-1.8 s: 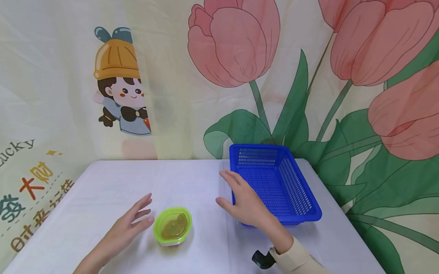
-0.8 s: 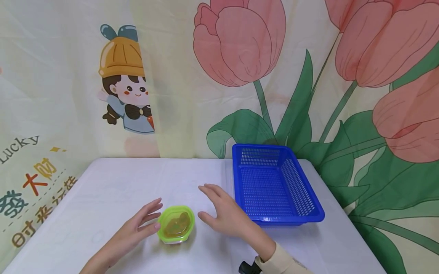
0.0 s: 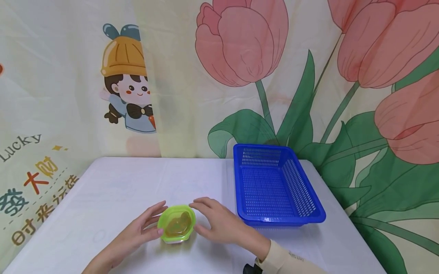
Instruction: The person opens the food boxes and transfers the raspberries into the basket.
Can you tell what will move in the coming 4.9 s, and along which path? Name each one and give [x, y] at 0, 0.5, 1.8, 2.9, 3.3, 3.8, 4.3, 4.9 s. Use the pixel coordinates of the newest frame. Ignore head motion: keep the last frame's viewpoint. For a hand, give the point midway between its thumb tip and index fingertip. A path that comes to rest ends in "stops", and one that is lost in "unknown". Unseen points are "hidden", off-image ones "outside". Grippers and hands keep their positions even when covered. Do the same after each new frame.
left hand: [155, 213] [156, 217] [158, 220] stops
right hand: [182, 213] [179, 222] [177, 231] stops

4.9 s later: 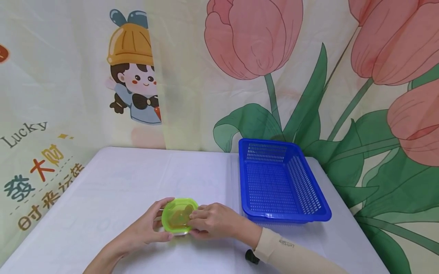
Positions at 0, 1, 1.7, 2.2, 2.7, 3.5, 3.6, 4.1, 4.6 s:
green plastic lid: [180, 215] [180, 214] [177, 209] [179, 204] [182, 198] [192, 181] [192, 180] [194, 175] [199, 174]
right hand: [179, 225] [181, 223] [178, 216] [181, 208] [185, 197] [193, 174] [194, 172] [195, 171] [199, 172]

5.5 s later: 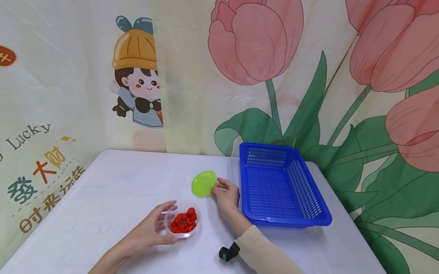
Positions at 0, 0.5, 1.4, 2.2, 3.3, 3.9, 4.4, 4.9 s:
right hand: [203, 182] [205, 185] [199, 184] [187, 193] [182, 205] [180, 208] stops

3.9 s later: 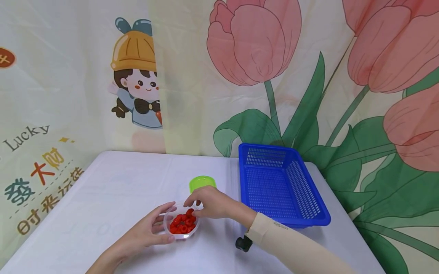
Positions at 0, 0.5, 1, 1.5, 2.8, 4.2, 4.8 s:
red raspberry: [190, 212] [190, 211] [190, 212] [191, 212] [235, 166] [252, 173] [250, 177]
right hand: [179, 209] [179, 210] [179, 212] [179, 212] [223, 167] [239, 171] [239, 177]

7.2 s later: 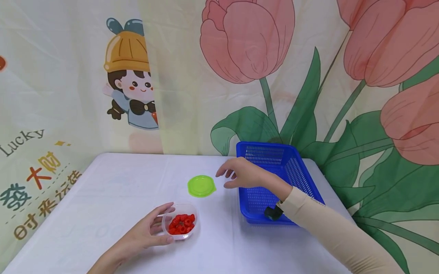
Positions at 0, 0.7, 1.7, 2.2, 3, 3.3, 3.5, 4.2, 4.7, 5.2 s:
red raspberry: hidden hidden hidden hidden hidden hidden hidden [179, 222] [179, 218] [194, 201]
right hand: [209, 181] [199, 191] [184, 204] [178, 208] [171, 214] [169, 215] [169, 216] [167, 217] [171, 214] [185, 199]

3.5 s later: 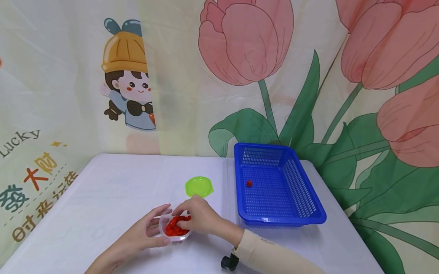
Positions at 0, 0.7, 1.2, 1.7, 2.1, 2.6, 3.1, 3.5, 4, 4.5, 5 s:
red raspberry: hidden [176, 224] [176, 219] [192, 202] [211, 177] [233, 162] [246, 163] [252, 169] [255, 176] [255, 180] [255, 182]
right hand: [166, 217] [164, 219] [168, 215] [182, 200] [201, 178] [222, 162] [235, 162] [241, 167] [243, 174] [243, 179] [244, 181]

